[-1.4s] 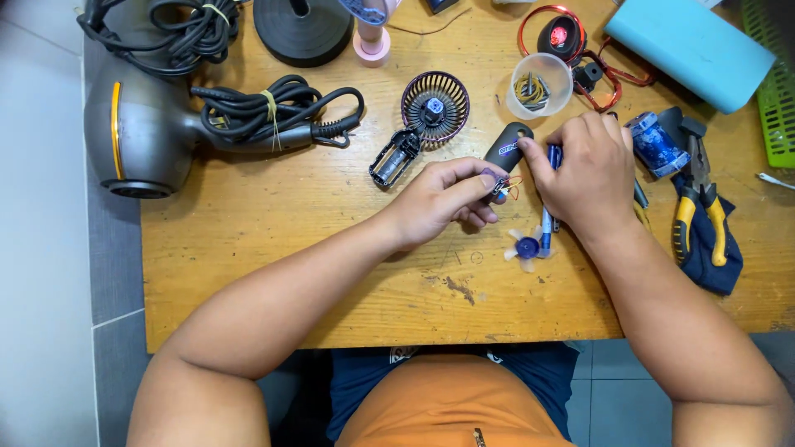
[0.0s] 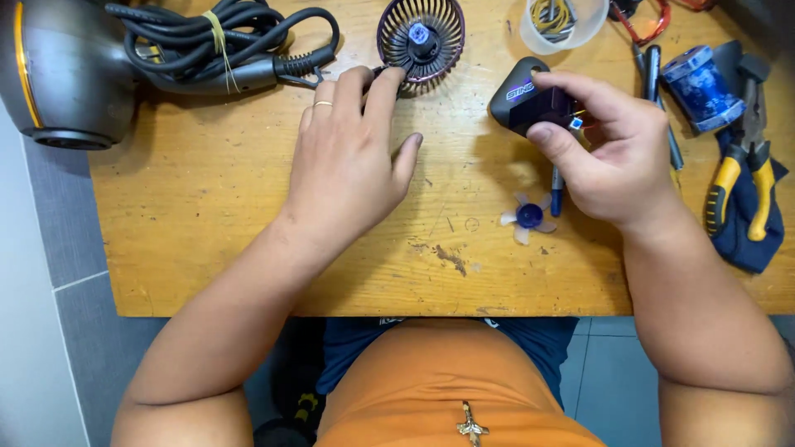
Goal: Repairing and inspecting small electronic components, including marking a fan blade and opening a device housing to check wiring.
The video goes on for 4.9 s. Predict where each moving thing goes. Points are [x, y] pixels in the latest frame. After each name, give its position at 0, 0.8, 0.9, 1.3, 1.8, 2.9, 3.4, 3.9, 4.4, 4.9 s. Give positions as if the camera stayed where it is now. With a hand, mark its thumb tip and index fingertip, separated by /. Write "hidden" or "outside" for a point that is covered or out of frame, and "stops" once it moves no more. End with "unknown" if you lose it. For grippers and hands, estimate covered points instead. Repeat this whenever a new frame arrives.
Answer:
handheld fan body with round grille: [414, 60] [431, 108] [429, 106] [464, 129] [425, 66] [454, 84] [454, 84] [460, 98] [461, 98] [435, 101]
small black battery module with wires: [547, 113] [498, 169] stops
pink-bristled brush with black handle: [653, 79] [653, 79] [653, 79] [655, 97] [657, 54] [513, 163] [506, 179] [497, 173] [607, 148] [535, 143]
left hand: [416, 142]/[401, 73] [410, 172]/[390, 80] [408, 170]/[392, 92] [419, 191]/[437, 164] [388, 82]/[456, 102] [435, 125]/[468, 117] [435, 127]/[468, 117] [437, 137]/[467, 128] [434, 130]/[462, 132] [425, 134]/[425, 164]
right hand: [533, 127]/[541, 85] [522, 166]/[533, 126] [602, 147]/[618, 126] [648, 128]/[671, 112] [641, 70]/[657, 49] [477, 163]/[486, 147] [466, 180]/[479, 162] [461, 177]/[472, 163] [545, 161]/[557, 144] [487, 209]/[514, 158]

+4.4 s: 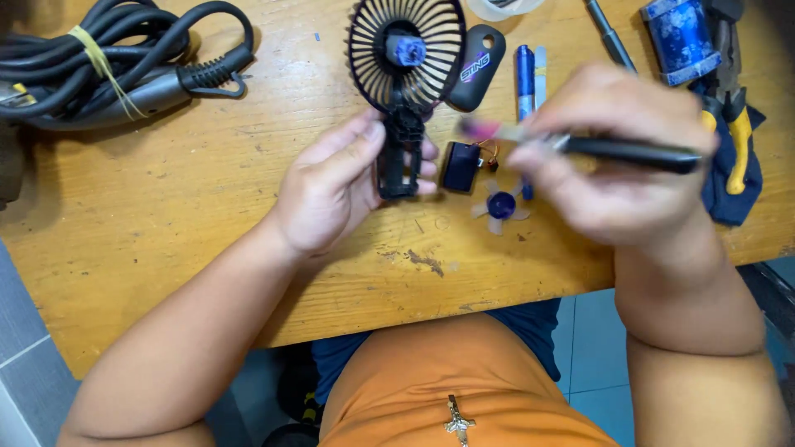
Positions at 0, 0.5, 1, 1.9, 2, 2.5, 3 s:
handheld fan body with round grille: [404, 93] [376, 99] [368, 110] stops
small black battery module with wires: [461, 166] [456, 167] [453, 190] [434, 172] [441, 173] [440, 194] [447, 202]
pink-bristled brush with black handle: [575, 145] [497, 133] [526, 184] [492, 305] [532, 299] [518, 286] [567, 239]
left hand: [380, 133]/[414, 128] [372, 135]/[378, 169] [420, 194]/[426, 155] [419, 186]/[438, 125] [425, 194]/[430, 117] [440, 220]/[422, 164] [453, 225]/[441, 175]
right hand: [507, 161]/[518, 138] [454, 209]/[475, 150] [446, 229]/[479, 184] [477, 283]/[445, 227] [495, 280]/[462, 225] [486, 267]/[476, 222] [513, 205]/[505, 189]

